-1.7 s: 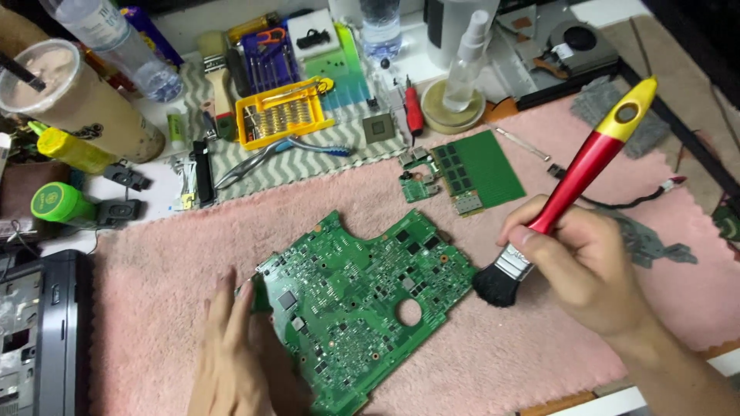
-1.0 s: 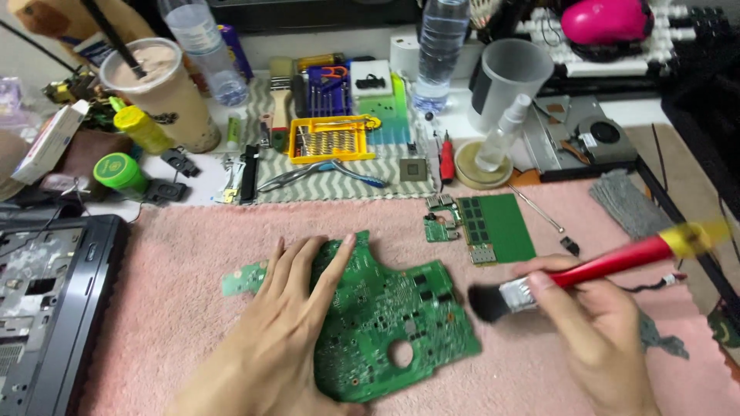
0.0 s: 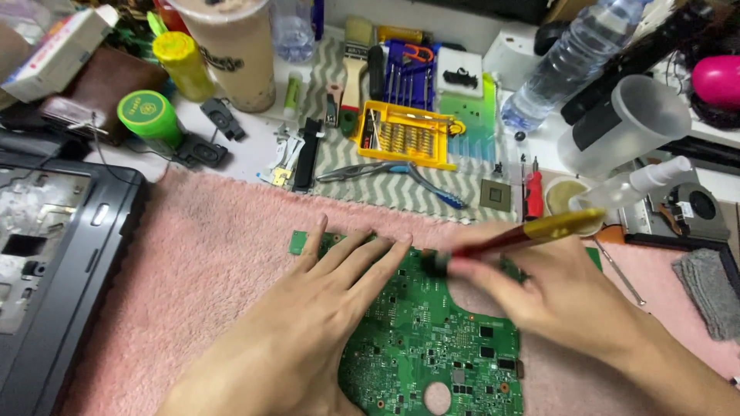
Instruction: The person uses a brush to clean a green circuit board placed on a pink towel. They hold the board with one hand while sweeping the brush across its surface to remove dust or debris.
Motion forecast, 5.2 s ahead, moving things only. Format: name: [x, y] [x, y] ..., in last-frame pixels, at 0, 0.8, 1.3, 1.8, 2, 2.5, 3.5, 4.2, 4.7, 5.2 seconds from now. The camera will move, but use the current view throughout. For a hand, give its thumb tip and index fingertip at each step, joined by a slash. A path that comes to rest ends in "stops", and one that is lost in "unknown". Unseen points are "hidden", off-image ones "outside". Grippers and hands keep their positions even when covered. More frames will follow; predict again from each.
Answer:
red and yellow handled brush: [509, 240] [519, 266] [528, 302] [538, 376] [542, 376] [526, 266] [521, 244] [531, 378] [509, 364] [472, 311]
right hand: [462, 270]/[443, 251] [449, 287]/[429, 270] [455, 331]/[428, 311] [447, 393]/[449, 396] [454, 393]/[458, 398] [458, 282]/[443, 260] [456, 266]/[443, 245] [460, 374]/[456, 386] [455, 376]/[428, 374] [439, 353]/[417, 339]

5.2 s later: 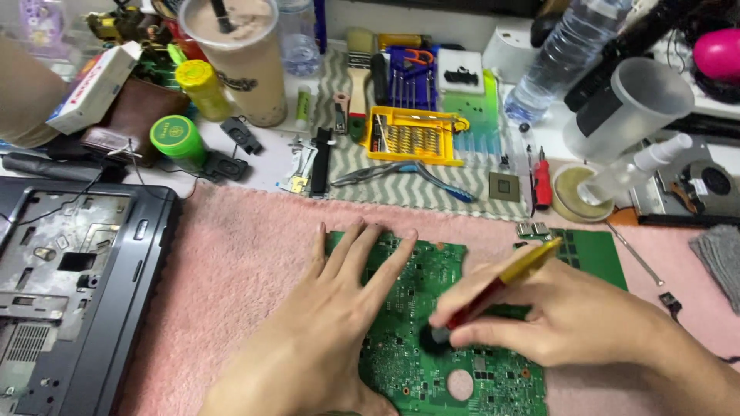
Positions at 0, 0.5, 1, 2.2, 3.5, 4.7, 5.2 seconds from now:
red and yellow handled brush: [486, 296] [476, 259] [461, 260] [503, 317] [554, 307] [502, 396] [481, 408]
large green circuit board: [425, 330] [424, 331] [422, 331] [422, 330] [384, 345] [417, 323] [414, 325]
left hand: outside/[412, 235] outside/[395, 237] outside/[393, 229] outside/[397, 232] outside/[350, 218] [324, 261]/[323, 239] [327, 262]/[324, 238]
right hand: [456, 337]/[435, 326] [440, 307]/[423, 299] [434, 311]/[414, 305] [447, 339]/[420, 313] [522, 320]/[502, 309] outside/[430, 399] outside

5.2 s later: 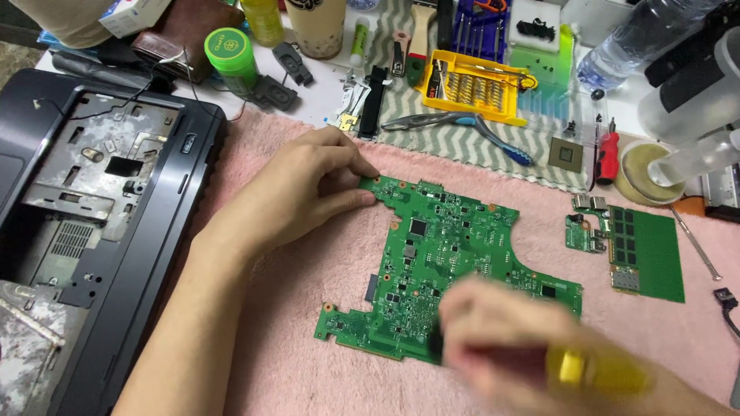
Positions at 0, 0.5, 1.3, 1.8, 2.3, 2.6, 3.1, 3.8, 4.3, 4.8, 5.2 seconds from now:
red and yellow handled brush: [530, 362] [495, 383] [492, 331] [495, 255] [475, 244] [487, 205] [492, 175] [534, 213] [529, 279] [576, 236] [496, 177]
large green circuit board: [457, 277] [455, 277] [456, 279] [454, 281] [454, 282] [453, 283] [457, 282] [462, 300] [460, 301] [458, 303] [452, 301]
left hand: [373, 202]/[373, 177] [372, 201]/[372, 180] [372, 201]/[373, 179] [373, 201]/[372, 179] [373, 200]/[372, 181] [372, 201]/[371, 179] [370, 200]/[368, 176] [366, 228]/[362, 204] [364, 231]/[359, 208] [367, 228]/[357, 206] [362, 231]/[331, 223]
right hand: [460, 363]/[462, 376] [434, 379]/[437, 373] [433, 349]/[435, 363] [431, 263]/[432, 251] [425, 286]/[433, 298] [433, 249]/[433, 259] [443, 221]/[439, 228] [460, 253]/[455, 252] [458, 298]/[452, 298] [482, 264]/[467, 269] [428, 230]/[424, 219]

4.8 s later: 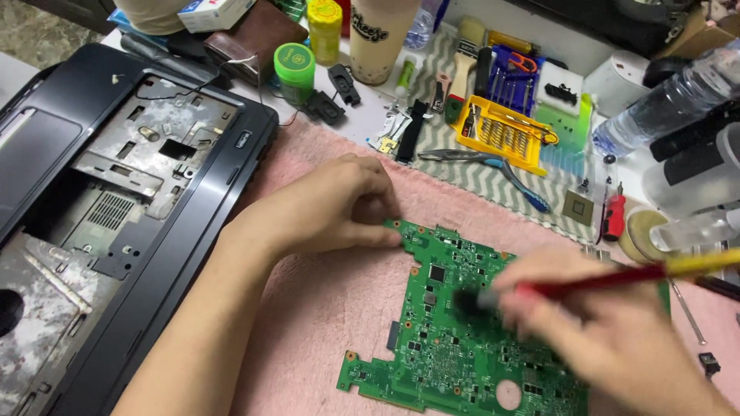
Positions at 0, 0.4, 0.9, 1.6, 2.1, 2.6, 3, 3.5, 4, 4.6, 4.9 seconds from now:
red and yellow handled brush: [601, 282] [532, 219] [519, 217] [503, 207] [496, 197] [506, 194] [510, 221] [476, 275] [489, 302] [512, 336] [488, 384]
left hand: [399, 247]/[390, 225] [392, 249]/[366, 237] [381, 249]/[388, 229] stops
right hand: [510, 295]/[493, 299] [461, 257]/[457, 247] [456, 261]/[447, 250] [450, 257]/[438, 252] [441, 223]/[436, 211] [448, 238]/[433, 232] [448, 247]/[447, 232] [428, 310]/[419, 307] [437, 337]/[428, 323] [446, 356]/[432, 349] [431, 408]/outside

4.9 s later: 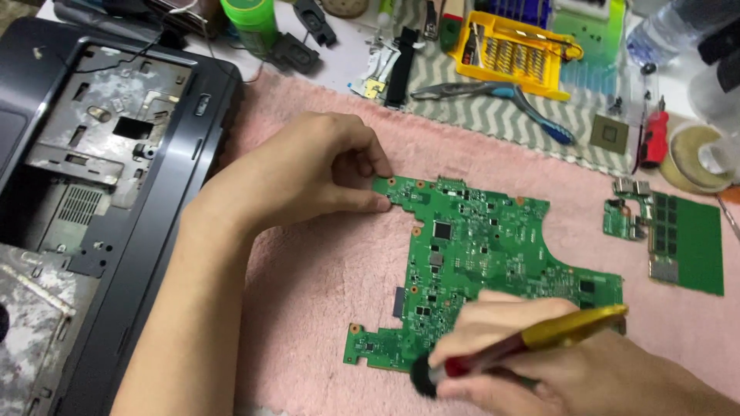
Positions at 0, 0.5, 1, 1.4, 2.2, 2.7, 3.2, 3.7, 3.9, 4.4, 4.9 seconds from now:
red and yellow handled brush: [506, 348] [477, 298] [408, 304] [387, 305] [363, 328] [437, 268] [480, 204] [509, 119] [483, 195] [451, 125] [450, 136]
left hand: [381, 210]/[382, 180] [382, 211]/[380, 181] [382, 212]/[379, 186] [382, 211]/[379, 185] [382, 212]/[379, 188] [382, 212]/[380, 191] [378, 211]/[379, 184] [381, 212]/[379, 183] [383, 214]/[379, 182] [363, 208]/[384, 164] [371, 219]/[385, 149]
right hand: [443, 379]/[439, 388] [415, 358]/[408, 342] [355, 371]/[361, 346] [341, 377]/[338, 348] [326, 390]/[348, 376] [373, 338]/[404, 333] [412, 266]/[411, 264] [446, 186]/[443, 188] [433, 253]/[424, 249] [394, 184]/[385, 166] [396, 179]/[376, 158]

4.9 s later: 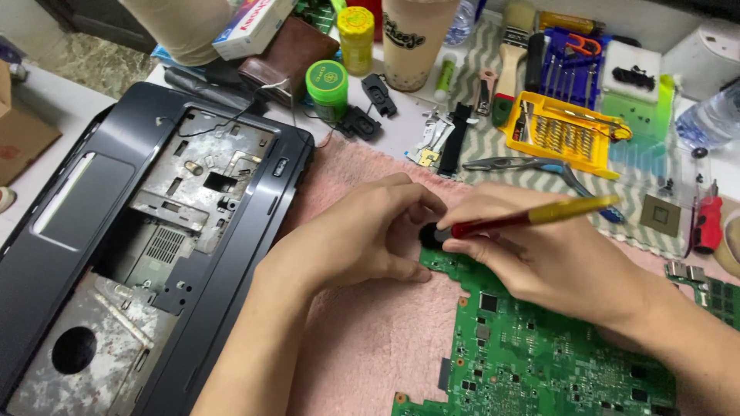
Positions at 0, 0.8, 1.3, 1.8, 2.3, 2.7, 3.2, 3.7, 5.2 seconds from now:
red and yellow handled brush: [509, 221] [449, 229] [460, 234] [503, 235] [543, 251] [580, 289] [635, 325] [697, 349] outside
large green circuit board: [536, 362] [545, 369] [545, 369] [545, 369] [545, 367] [543, 370] [541, 371] [541, 373] outside
left hand: [422, 282]/[439, 218] [404, 286]/[431, 245] [426, 291]/[437, 238] [425, 273]/[432, 252] [429, 275]/[434, 252] [428, 277]/[434, 252] [427, 275]/[433, 256] [426, 279]/[432, 252] [452, 326]/[450, 330]
right hand: [454, 253]/[436, 232] [440, 278]/[435, 270] [449, 258]/[448, 254] [480, 284]/[474, 285] [508, 311]/[501, 306] [527, 336]/[522, 328] [575, 374]/[555, 360] [612, 390]/[591, 376] outside

